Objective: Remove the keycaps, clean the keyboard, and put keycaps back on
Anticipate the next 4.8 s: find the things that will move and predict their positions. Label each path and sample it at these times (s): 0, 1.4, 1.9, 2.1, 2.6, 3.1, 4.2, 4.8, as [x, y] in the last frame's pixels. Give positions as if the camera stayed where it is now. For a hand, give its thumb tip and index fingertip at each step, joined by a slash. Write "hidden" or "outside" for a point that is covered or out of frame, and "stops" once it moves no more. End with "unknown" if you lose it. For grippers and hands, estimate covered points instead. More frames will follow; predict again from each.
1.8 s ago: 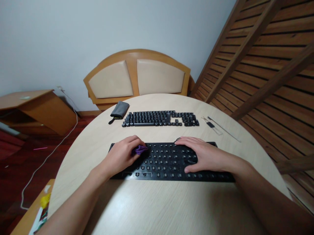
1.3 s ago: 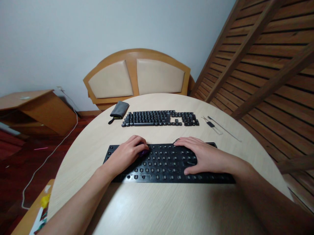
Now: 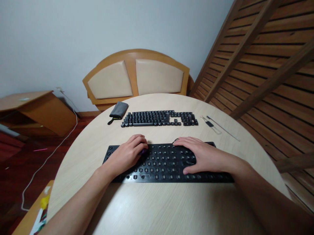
purple cleaning cloth: [144, 151] [144, 151] [146, 150] [146, 149] [146, 150] [135, 140] [133, 145] [126, 141]
left hand: [141, 150]/[149, 150] [142, 151]/[150, 151] [147, 150]/[151, 150] [148, 148]/[152, 147] [144, 148]/[151, 147] [134, 142]/[139, 139] [130, 148]/[137, 147] [125, 143]/[131, 142]
right hand: [184, 173]/[173, 146] [184, 177]/[172, 148] [184, 176]/[172, 147] [185, 176]/[172, 147] [184, 175]/[172, 148] [182, 172]/[172, 148] [185, 168]/[175, 146] [188, 166]/[178, 145]

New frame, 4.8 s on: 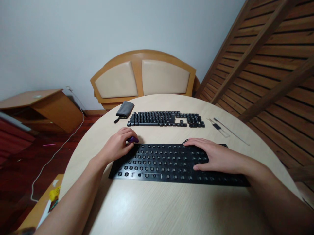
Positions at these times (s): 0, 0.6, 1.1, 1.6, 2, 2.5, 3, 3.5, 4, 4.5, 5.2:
purple cleaning cloth: [132, 140] [135, 142] [140, 150] [140, 145] [140, 146] [142, 152] [143, 156] [146, 152] [149, 154] [149, 157] [147, 159]
left hand: [132, 141]/[137, 141] [132, 144]/[140, 143] [139, 152]/[145, 152] [138, 147]/[145, 146] [137, 147]/[145, 146] [143, 153]/[147, 153] [143, 157]/[146, 159] [145, 153]/[151, 153] [147, 154]/[152, 155] [147, 158]/[151, 159] [146, 162]/[152, 163]

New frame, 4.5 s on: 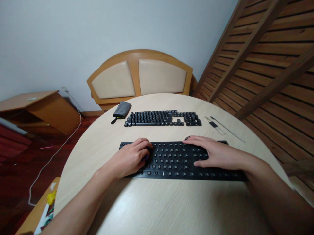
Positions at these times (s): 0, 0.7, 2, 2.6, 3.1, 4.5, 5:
purple cleaning cloth: [146, 157] [144, 160] [136, 150] [136, 155] [124, 144] [131, 152] [131, 155]
left hand: [144, 158]/[148, 159] [143, 162]/[149, 163] [137, 153]/[142, 153] [136, 159]/[140, 160] [126, 147]/[131, 147] [131, 156]/[136, 155] [130, 159]/[136, 159]

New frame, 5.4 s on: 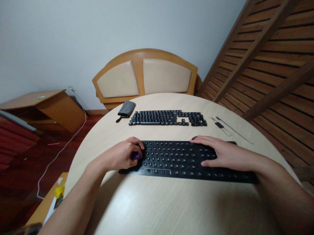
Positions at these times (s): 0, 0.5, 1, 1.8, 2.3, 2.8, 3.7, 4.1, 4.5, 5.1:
purple cleaning cloth: [137, 156] [139, 161] [142, 153] [143, 160] [143, 166] [146, 153] [149, 160] [149, 161] [149, 164] [148, 169]
left hand: [134, 160]/[141, 160] [135, 167]/[143, 168] [141, 155]/[146, 156] [141, 164]/[148, 165] [143, 170]/[149, 171] [146, 153]/[151, 155] [145, 160]/[153, 163] [146, 162]/[153, 164] [147, 164]/[153, 168] [147, 171]/[154, 176]

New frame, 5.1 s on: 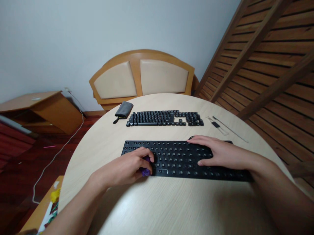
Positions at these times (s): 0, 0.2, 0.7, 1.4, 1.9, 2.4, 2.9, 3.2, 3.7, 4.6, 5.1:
purple cleaning cloth: [146, 170] [142, 155] [138, 146] [151, 155] [162, 176] [186, 172] [145, 169] [110, 162] [173, 156] [216, 115] [235, 121]
left hand: [145, 172]/[152, 177] [142, 155]/[150, 158] [138, 146]/[143, 147] [152, 153]/[157, 154] [165, 174]/[168, 174] [183, 171]/[184, 168] [135, 167]/[145, 166] [110, 162]/[114, 159] [172, 151]/[172, 147] [176, 166]/[176, 147] [176, 167]/[176, 147]
right hand: [198, 163]/[187, 142] [198, 162]/[186, 142] [197, 162]/[186, 142] [197, 163]/[186, 141] [197, 163]/[186, 142] [197, 164]/[185, 142] [197, 164]/[185, 142] [196, 162]/[185, 141] [180, 155]/[175, 148] [220, 115]/[218, 111] [234, 120]/[236, 115]

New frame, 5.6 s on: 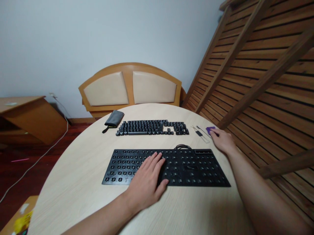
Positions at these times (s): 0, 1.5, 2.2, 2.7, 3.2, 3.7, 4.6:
black keycap: [117, 134] [117, 134] [116, 153] [113, 166] [113, 168] [113, 170] [113, 171]
left hand: [165, 180]/[166, 160] [118, 136]/[119, 133] [118, 155]/[120, 155] [114, 167]/[115, 167] [114, 171]/[114, 171] [113, 174]/[117, 171] [113, 174]/[114, 172]
right hand: [210, 131]/[208, 130] [172, 156]/[167, 148] [172, 157]/[167, 148] [175, 155]/[170, 146] stops

